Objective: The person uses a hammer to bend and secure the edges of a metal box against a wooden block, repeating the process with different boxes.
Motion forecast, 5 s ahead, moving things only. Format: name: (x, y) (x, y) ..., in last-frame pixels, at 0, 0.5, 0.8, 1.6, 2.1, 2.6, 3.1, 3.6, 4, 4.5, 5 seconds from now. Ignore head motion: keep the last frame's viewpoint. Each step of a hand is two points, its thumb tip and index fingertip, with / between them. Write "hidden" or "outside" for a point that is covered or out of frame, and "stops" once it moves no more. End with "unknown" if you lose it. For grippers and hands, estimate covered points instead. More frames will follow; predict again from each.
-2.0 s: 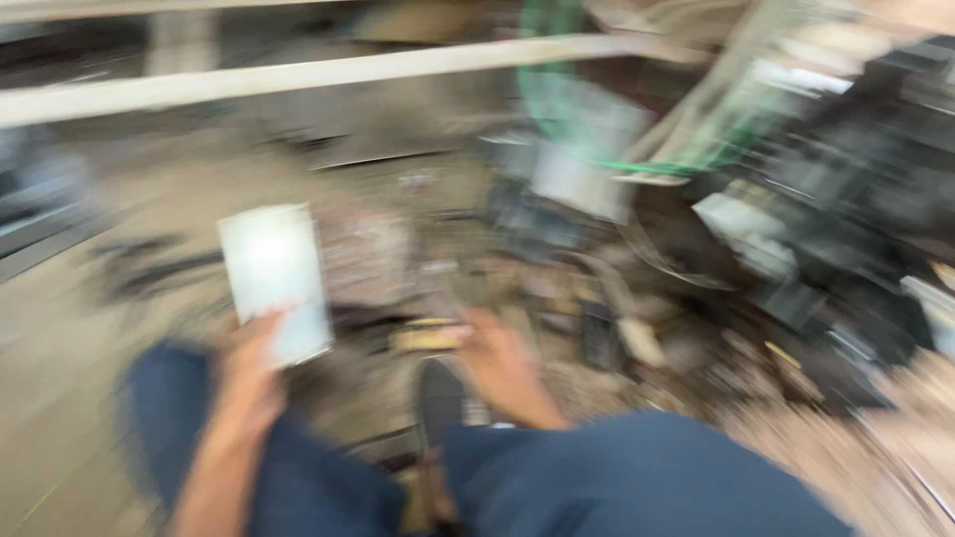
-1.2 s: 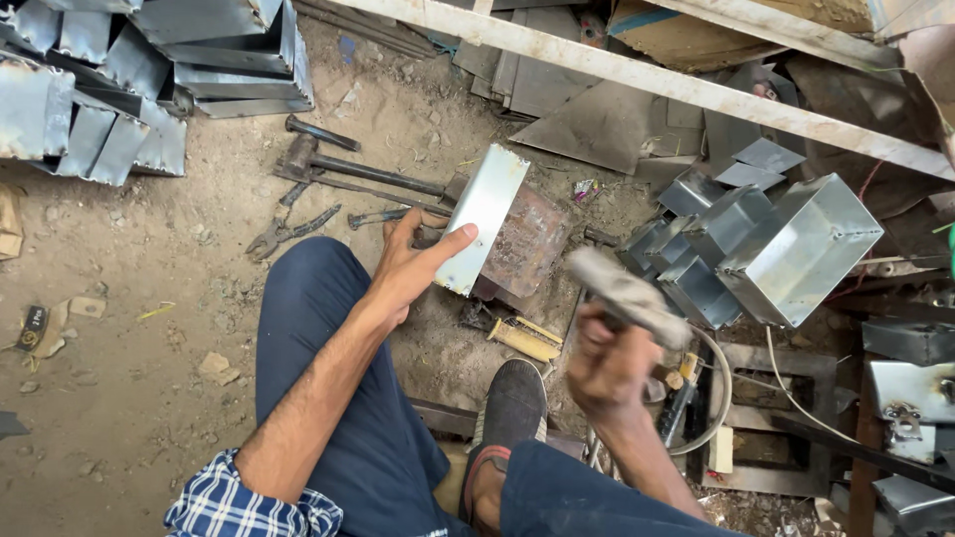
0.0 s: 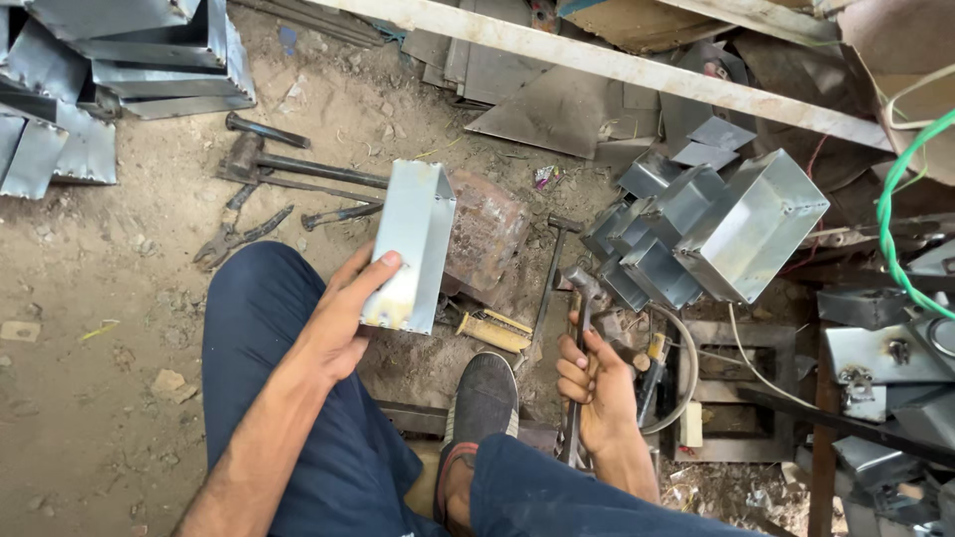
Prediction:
open rectangular sheet-metal box: (410, 246) (468, 212) (473, 219) (471, 215) (472, 207) (473, 212) (472, 210) (474, 209) (474, 308) (493, 346) (462, 316)
ball-peen hammer with metal handle: (582, 313) (578, 279) (604, 270) (521, 261) (585, 213) (574, 194) (605, 243) (576, 311) (563, 350) (589, 351) (583, 347)
left hand: (394, 258)/(401, 237) (469, 218)/(443, 188) (472, 179)/(460, 138) (474, 174)/(464, 129) (471, 172)/(466, 125) (471, 174)/(465, 127) (468, 175)/(463, 129) (494, 197)/(474, 143) (441, 303)/(450, 252) (409, 309)/(479, 307) (428, 283)/(461, 275)
right hand: (590, 329)/(572, 315) (585, 324)/(561, 319) (605, 321)/(584, 313) (539, 304)/(547, 309) (576, 261)/(570, 270) (568, 238)/(567, 242) (583, 290)/(577, 298) (554, 358)/(548, 360) (528, 409)/(544, 388) (523, 418)/(554, 375) (538, 424)/(551, 380)

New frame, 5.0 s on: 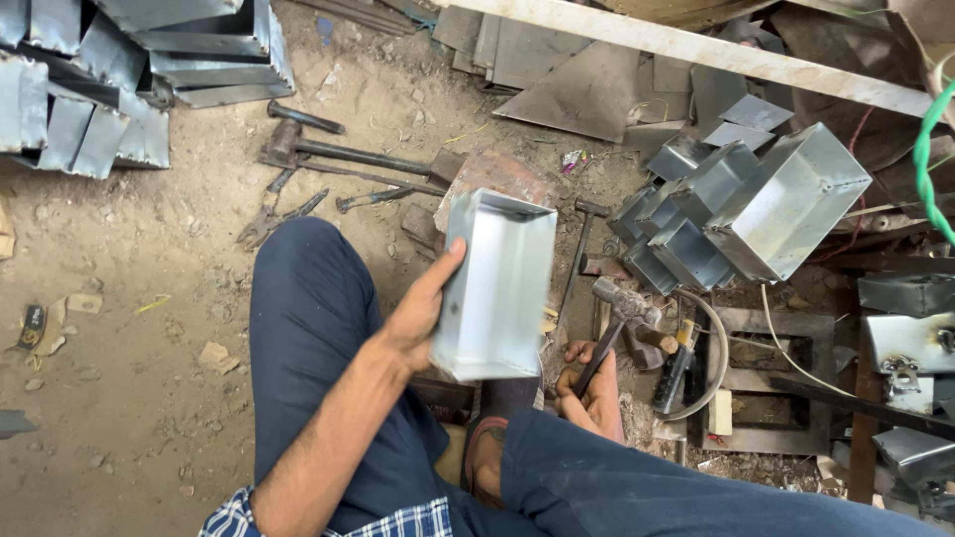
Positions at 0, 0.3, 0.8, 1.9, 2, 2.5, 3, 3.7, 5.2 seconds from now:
open rectangular sheet-metal box: (495, 286) (495, 211) (506, 203) (503, 205) (504, 201) (505, 207) (431, 224) (367, 229) (570, 353)
ball-peen hammer with metal handle: (615, 325) (583, 308) (637, 247) (606, 244) (586, 234) (599, 267) (605, 326) (589, 294) (604, 424)
left hand: (464, 251)/(495, 247) (518, 191)/(492, 138) (516, 170)/(502, 132) (516, 172)/(505, 132) (516, 170)/(505, 128) (516, 183)/(489, 136) (405, 234)/(414, 205) (341, 248)/(351, 212) (566, 347)/(544, 328)
right hand: (565, 398)/(580, 356) (578, 358)/(566, 355) (609, 273)/(605, 275) (590, 273)/(588, 278) (579, 280)/(582, 290) (582, 311)/(575, 317) (592, 312)/(586, 317) (568, 293)/(562, 302) (617, 407)/(603, 376)

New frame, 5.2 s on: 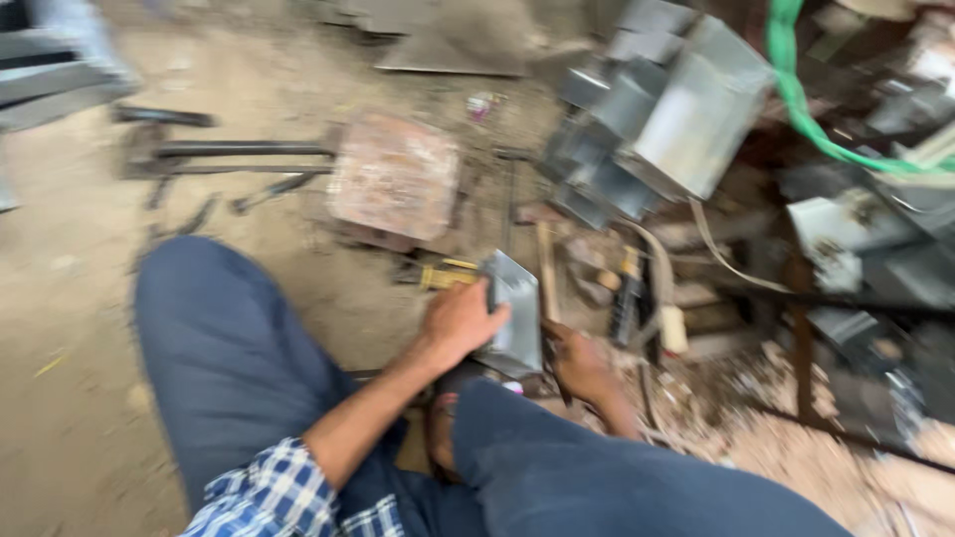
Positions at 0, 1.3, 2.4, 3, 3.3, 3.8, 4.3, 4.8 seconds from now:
open rectangular sheet-metal box: (510, 313) (456, 284) stops
rusty square anvil block: (394, 182) (386, 188) (403, 193) (404, 194) (401, 192) (403, 191) (406, 186) (379, 165)
left hand: (506, 307)/(482, 292) (319, 234)/(323, 207) (315, 207)/(323, 205) (310, 205)/(329, 207) (309, 209)/(327, 208) (307, 216)/(313, 216) (321, 207)/(332, 209) (280, 31)/(292, 41)
right hand: (567, 355)/(551, 326) (421, 268)/(456, 244) (450, 212)/(451, 208) (447, 207)/(445, 211) (447, 203)/(442, 205) (457, 194)/(447, 197) (481, 213)/(485, 204) (308, 309)/(326, 261)

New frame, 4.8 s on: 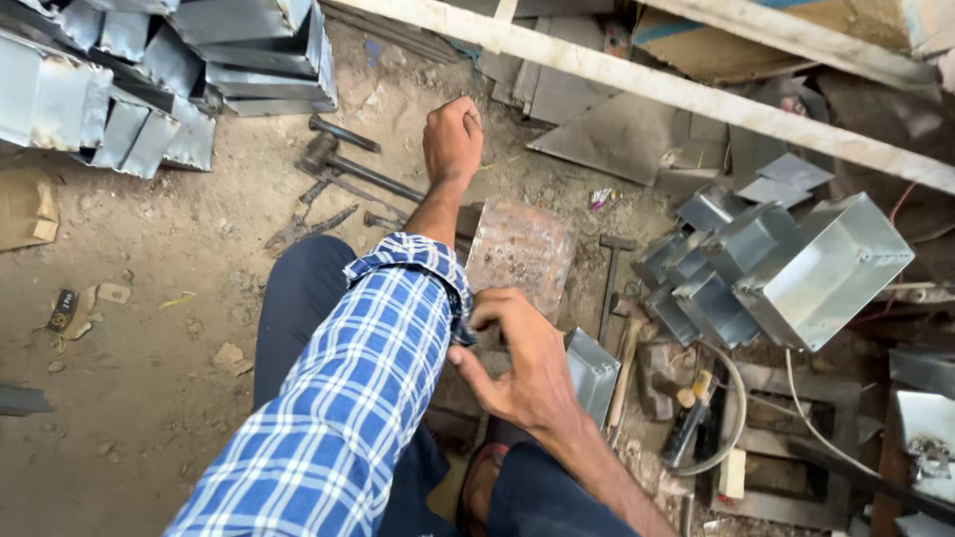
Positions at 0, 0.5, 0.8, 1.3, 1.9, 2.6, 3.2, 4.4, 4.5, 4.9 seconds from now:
open rectangular sheet-metal box: (589, 376) (589, 376) (589, 376) (589, 376) (527, 317) (496, 304) (482, 283) (500, 283) (501, 281) (497, 287)
ball-peen hammer with metal handle: hidden hidden hidden hidden (588, 398) (631, 376) (645, 367) (656, 248) (594, 253) (609, 357)
left hand: (465, 112)/(472, 122) (441, 52)/(446, 67) (401, 112)/(417, 118) (563, 354)/(569, 357) (505, 323)/(524, 338) (448, 305)/(494, 323) (440, 314)/(469, 278) (491, 297)/(477, 255) (489, 295)/(478, 256) (471, 303)/(492, 277)
right hand: (445, 348)/(474, 313) (374, 430)/(359, 417) (454, 354)/(458, 337) (596, 422)/(601, 421) (598, 411)/(608, 419) (623, 431)/(613, 439) (617, 420)/(616, 416) (632, 323)/(625, 314) (593, 315)/(596, 328) (598, 416)/(596, 413)

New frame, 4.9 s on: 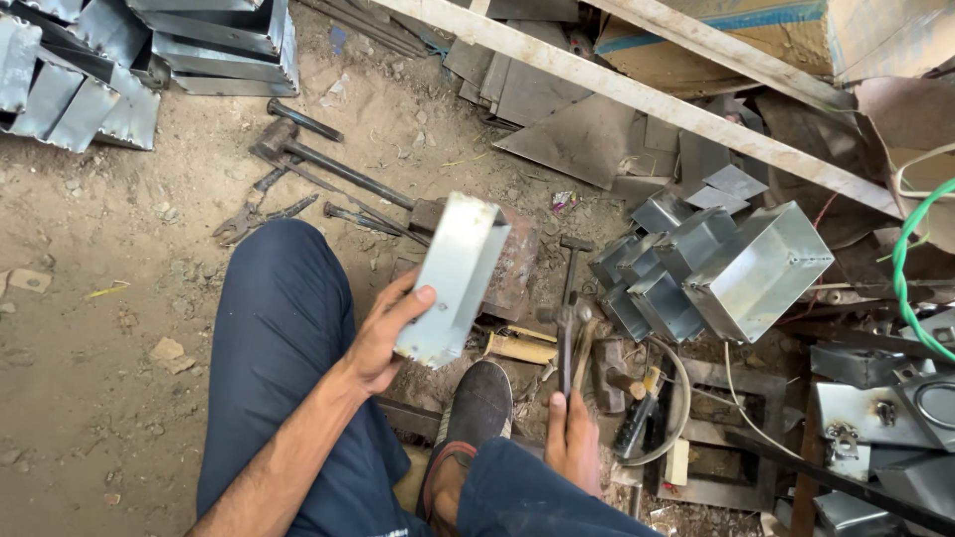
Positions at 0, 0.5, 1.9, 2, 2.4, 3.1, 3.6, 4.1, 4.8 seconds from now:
open rectangular sheet-metal box: (452, 279) (444, 290) (447, 297) (431, 273) (453, 225) (512, 215) stops
ball-peen hammer with metal handle: (567, 343) (561, 373) (579, 339) (583, 324) (566, 326) (507, 300) (480, 283) (484, 282) (513, 271)
left hand: (426, 296)/(448, 268) (370, 292)/(440, 291) (396, 287)/(451, 297) (387, 253)/(428, 261) (489, 165)/(471, 191) (561, 185)/(525, 119) stops
right hand: (558, 401)/(556, 399) (555, 428)/(553, 423) (556, 384)/(548, 401) (560, 368)/(551, 382) (557, 377)/(538, 382) (513, 353)/(526, 356) (486, 331)/(498, 337) (492, 329)/(501, 340) (511, 319)/(521, 323)

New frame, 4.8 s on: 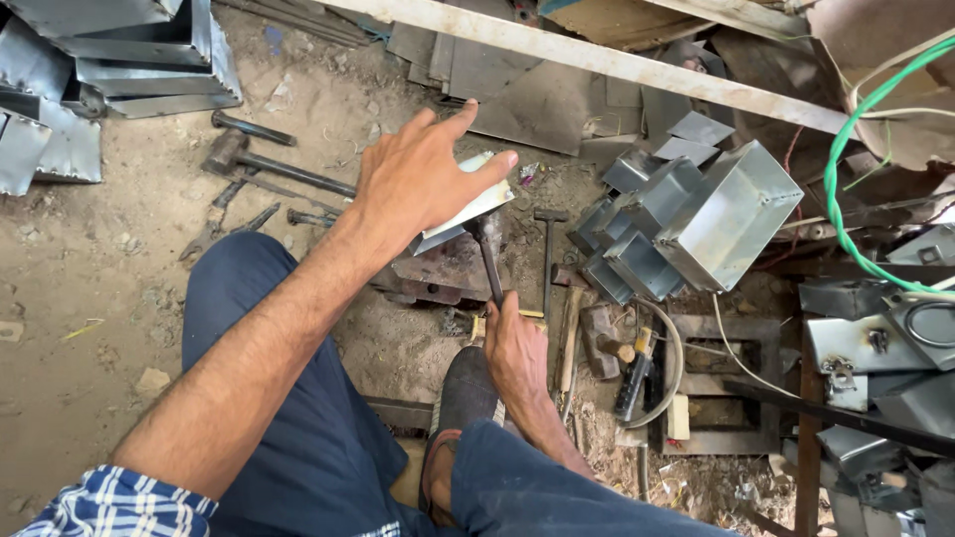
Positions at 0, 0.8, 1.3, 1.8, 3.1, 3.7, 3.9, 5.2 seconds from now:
open rectangular sheet-metal box: (467, 204) (450, 203) (432, 218) (436, 214) (429, 210) (433, 207) (429, 216) (417, 252)
ball-peen hammer with metal handle: (486, 257) (525, 341) (525, 334) (496, 339) (610, 320) (572, 347) (558, 364) (573, 234)
left hand: (509, 168)/(465, 102) (426, 261)/(405, 188) (433, 225)/(391, 207) (413, 204)/(399, 179) (422, 208)/(386, 169) (422, 194)/(435, 114) (422, 212)/(490, 195) (427, 275)/(418, 242)
right hand: (490, 306)/(501, 309) (519, 396)/(531, 387) (521, 396)/(541, 381) (502, 395)/(517, 377) (566, 393)/(549, 388) (573, 404)/(560, 415) (563, 417)/(547, 429) (545, 314)/(544, 325)

